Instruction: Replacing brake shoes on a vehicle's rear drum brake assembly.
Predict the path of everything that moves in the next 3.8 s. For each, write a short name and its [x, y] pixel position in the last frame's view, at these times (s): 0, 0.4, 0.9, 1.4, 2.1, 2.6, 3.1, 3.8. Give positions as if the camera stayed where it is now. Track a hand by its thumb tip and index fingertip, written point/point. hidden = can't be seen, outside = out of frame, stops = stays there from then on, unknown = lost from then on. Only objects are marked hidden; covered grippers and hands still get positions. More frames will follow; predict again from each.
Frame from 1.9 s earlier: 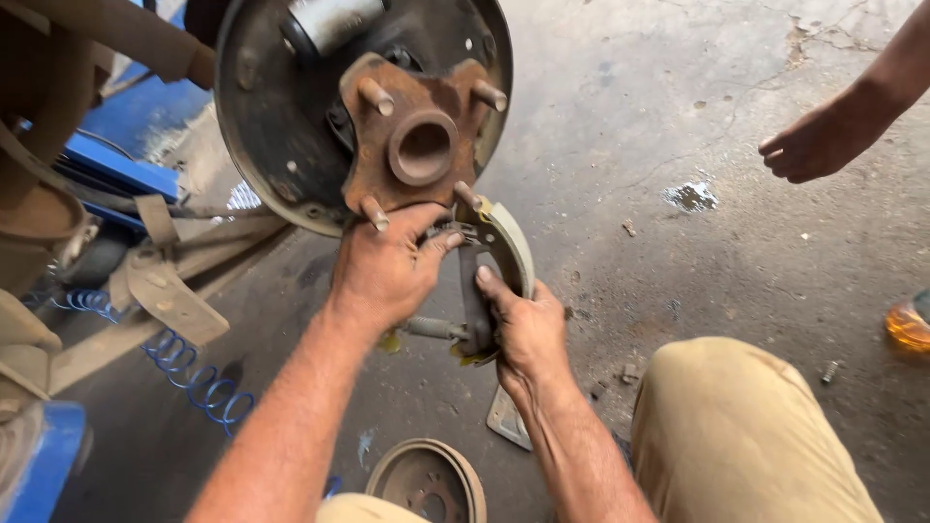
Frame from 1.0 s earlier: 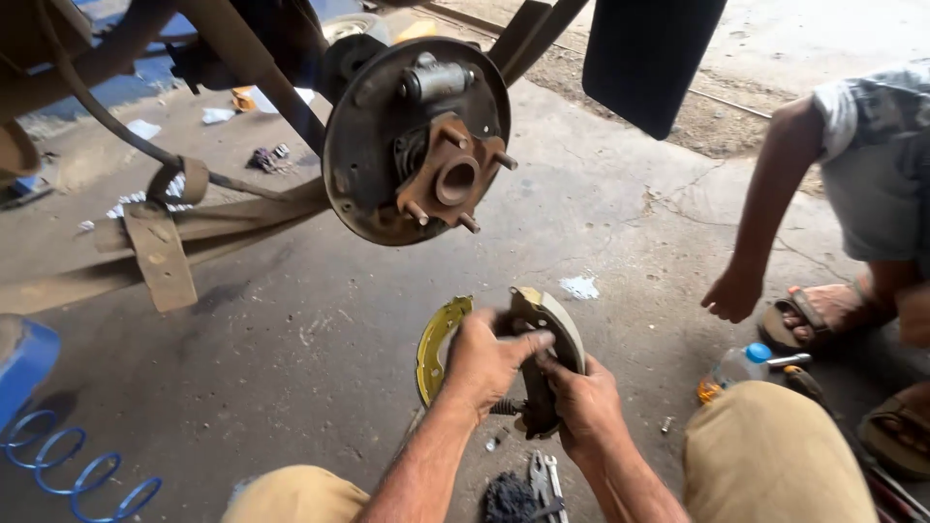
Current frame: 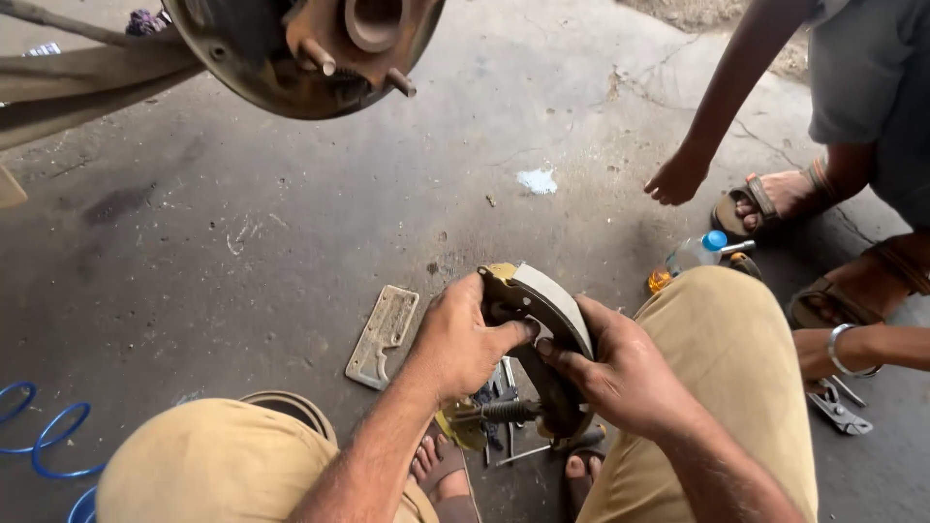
yellow brake shoe pair with spring: [529, 349] [527, 363] [512, 347] [500, 302] [481, 169] [490, 190] [477, 211] [411, 238]
parking brake cable end with coil spring: [349, 77] [349, 77] hidden hidden [368, 98] [350, 106] [328, 116] [336, 128]
left hand: [527, 329]/[516, 298] [522, 350]/[498, 330] [504, 333]/[483, 311] [493, 282]/[477, 257] [376, 124]/[384, 112] [350, 174]/[362, 162] [328, 152]/[351, 144] [361, 159]/[361, 159]
right hand: [545, 353]/[537, 317] [532, 368]/[537, 347] [520, 348]/[524, 330] [504, 293]/[519, 274] [499, 161]/[509, 147] [505, 188]/[514, 182] [496, 214]/[503, 190] [417, 238]/[430, 223]

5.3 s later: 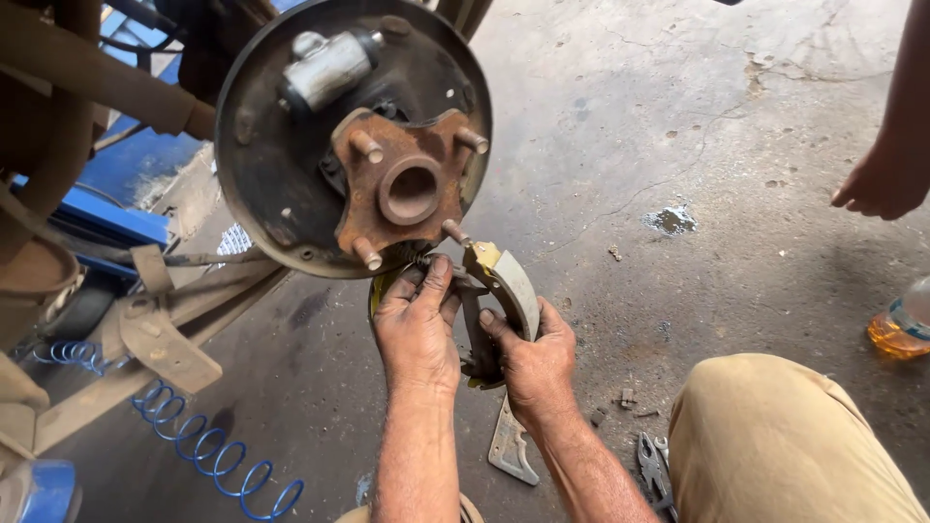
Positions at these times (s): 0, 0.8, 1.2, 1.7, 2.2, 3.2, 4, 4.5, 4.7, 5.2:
yellow brake shoe pair with spring: [482, 312] [485, 309] [482, 315] [504, 308] [500, 298] [490, 292] [506, 301] [499, 305] [500, 315] [484, 305]
parking brake cable end with coil spring: [427, 261] [417, 265] [424, 256] [438, 242] [442, 239] [436, 234] [449, 242] [440, 245] [438, 249] [418, 259]
left hand: [440, 264]/[434, 258] [439, 259]/[439, 261] [444, 254]/[447, 254] [456, 257]/[446, 265] [463, 246]/[453, 251] [448, 244]/[439, 256] [462, 249]/[458, 260] [457, 251]/[452, 263] [450, 255]/[451, 263] [432, 261]/[444, 263]
right hand: [484, 316]/[498, 302] [477, 315]/[492, 317] [477, 320]/[494, 327] [489, 325]/[506, 327] [488, 313]/[508, 329] [483, 311]/[503, 324] [494, 310]/[504, 306] [494, 326]/[510, 331] [495, 324]/[508, 323] [487, 315]/[499, 310]

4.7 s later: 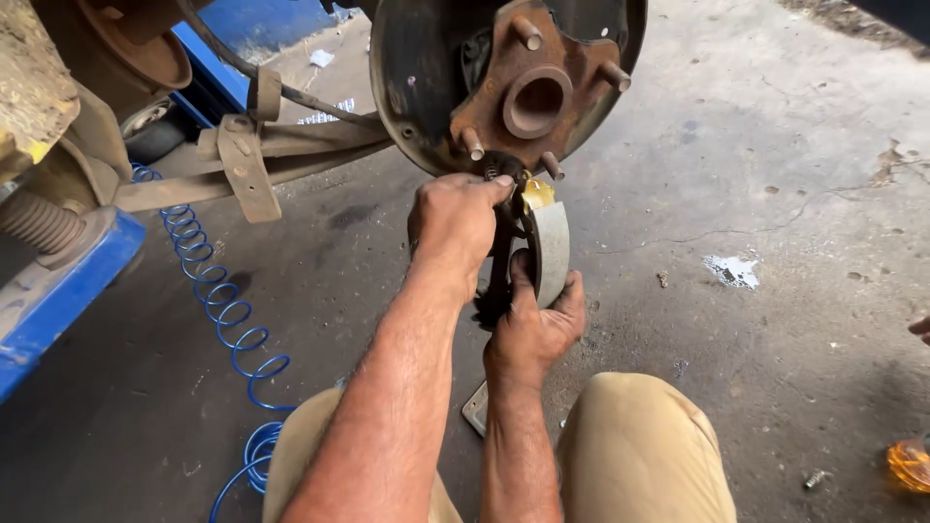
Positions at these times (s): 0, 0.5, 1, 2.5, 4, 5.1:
yellow brake shoe pair with spring: [529, 254] [517, 242] [525, 240] [504, 244] [452, 277] [437, 260]
parking brake cable end with coil spring: [497, 173] [434, 159] [450, 151] [442, 146] [426, 176] [426, 176]
left hand: [507, 178]/[504, 190] [489, 176]/[498, 186] [490, 175]/[473, 166] [480, 186]/[484, 188] [435, 294]/[448, 267] [351, 277]/[381, 247]
right hand: [521, 260]/[534, 264] [516, 252]/[529, 252] [514, 253]/[523, 256] [507, 264]/[516, 262] [490, 274]/[490, 285] [560, 218]/[522, 225]

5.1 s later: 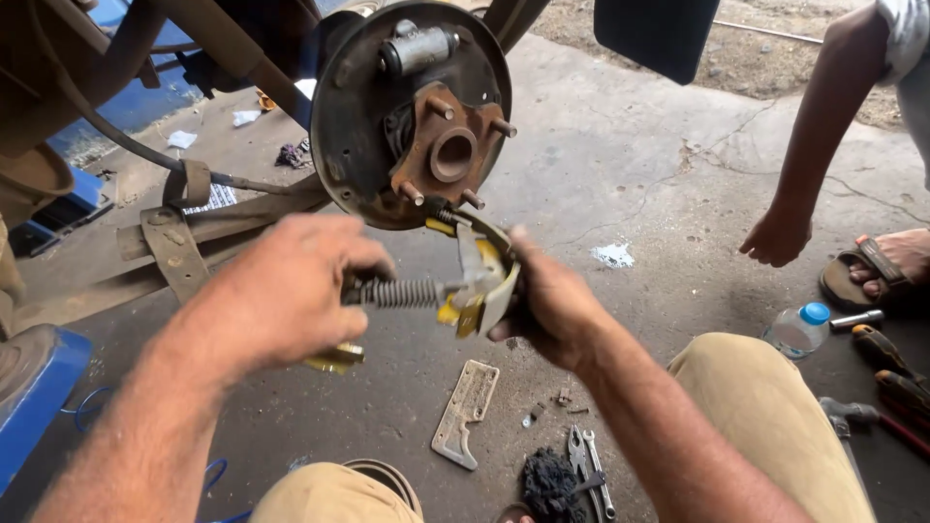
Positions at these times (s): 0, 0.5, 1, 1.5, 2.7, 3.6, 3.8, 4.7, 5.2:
yellow brake shoe pair with spring: [429, 291] [418, 309] [448, 234] [509, 143] [466, 191] [459, 185] [465, 190] [406, 175] [429, 151]
left hand: [364, 320]/[382, 289] [356, 361]/[360, 291] [401, 278]/[380, 209] [511, 140]/[454, 81] [348, 193]/[360, 155] [415, 203]/[406, 184] [411, 220]/[396, 190] [336, 169]/[343, 158] [395, 131]/[370, 125]
right hand: [520, 236]/[483, 250] [472, 277]/[482, 244] [511, 255]/[503, 235] [532, 186]/[517, 188] [530, 201]/[513, 198] [524, 191]/[506, 197] [528, 188]/[510, 194] [500, 130]/[490, 163] [504, 166]/[484, 178]

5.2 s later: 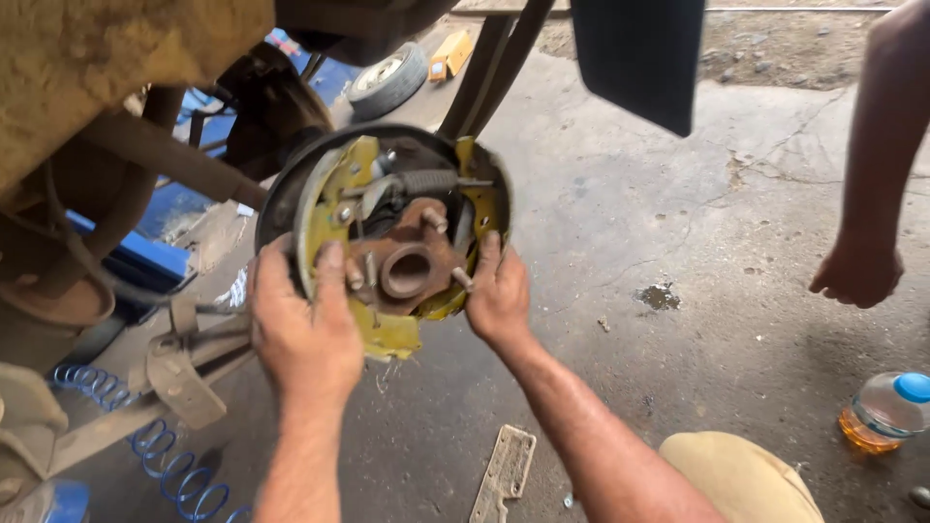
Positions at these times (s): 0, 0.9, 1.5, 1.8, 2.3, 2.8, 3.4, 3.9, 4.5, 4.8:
yellow brake shoe pair with spring: [395, 244] [392, 222] [396, 234] [386, 252] [382, 260] [375, 264] [363, 259] [358, 271] [372, 273] [377, 259]
left hand: [334, 250]/[311, 242] [326, 261]/[302, 246] [323, 252]/[297, 244] [321, 265]/[296, 261] [333, 310]/[298, 299] [338, 307]/[322, 298] [321, 311]/[309, 290] [353, 348]/[327, 288] [328, 334]/[276, 290] [323, 323]/[276, 295]
right hand: [491, 238]/[476, 247] [504, 197]/[476, 194] [512, 204]/[503, 207] [497, 209]/[499, 206] [469, 199]/[475, 183] [403, 314]/[448, 242] [418, 328]/[425, 330] [401, 339]/[414, 341] [373, 378]/[408, 349] [421, 317]/[434, 345]

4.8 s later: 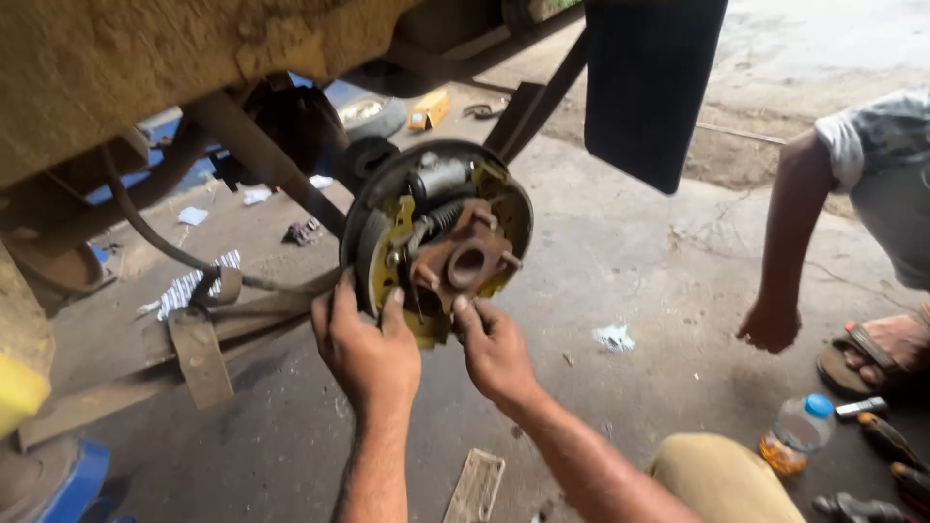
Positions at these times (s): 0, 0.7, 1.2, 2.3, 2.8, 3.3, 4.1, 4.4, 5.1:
yellow brake shoe pair with spring: [439, 250] [440, 230] [448, 236] [459, 246] [457, 256] [457, 250] [459, 257] [456, 259] [462, 250]
left hand: [396, 295]/[357, 266] [395, 277]/[359, 269] [405, 271]/[361, 256] [411, 248]/[396, 211] [412, 217]/[401, 188] [413, 206]/[404, 181] [422, 215]/[407, 195] [418, 224]/[404, 202] [421, 206]/[420, 176]
right hand: [463, 306]/[466, 335] [438, 301]/[441, 339] [554, 291]/[564, 298] [499, 319]/[489, 329] [432, 335]/[421, 359] [432, 335]/[422, 358] [453, 322]/[430, 341] [452, 324]/[433, 343] [448, 316]/[424, 337]

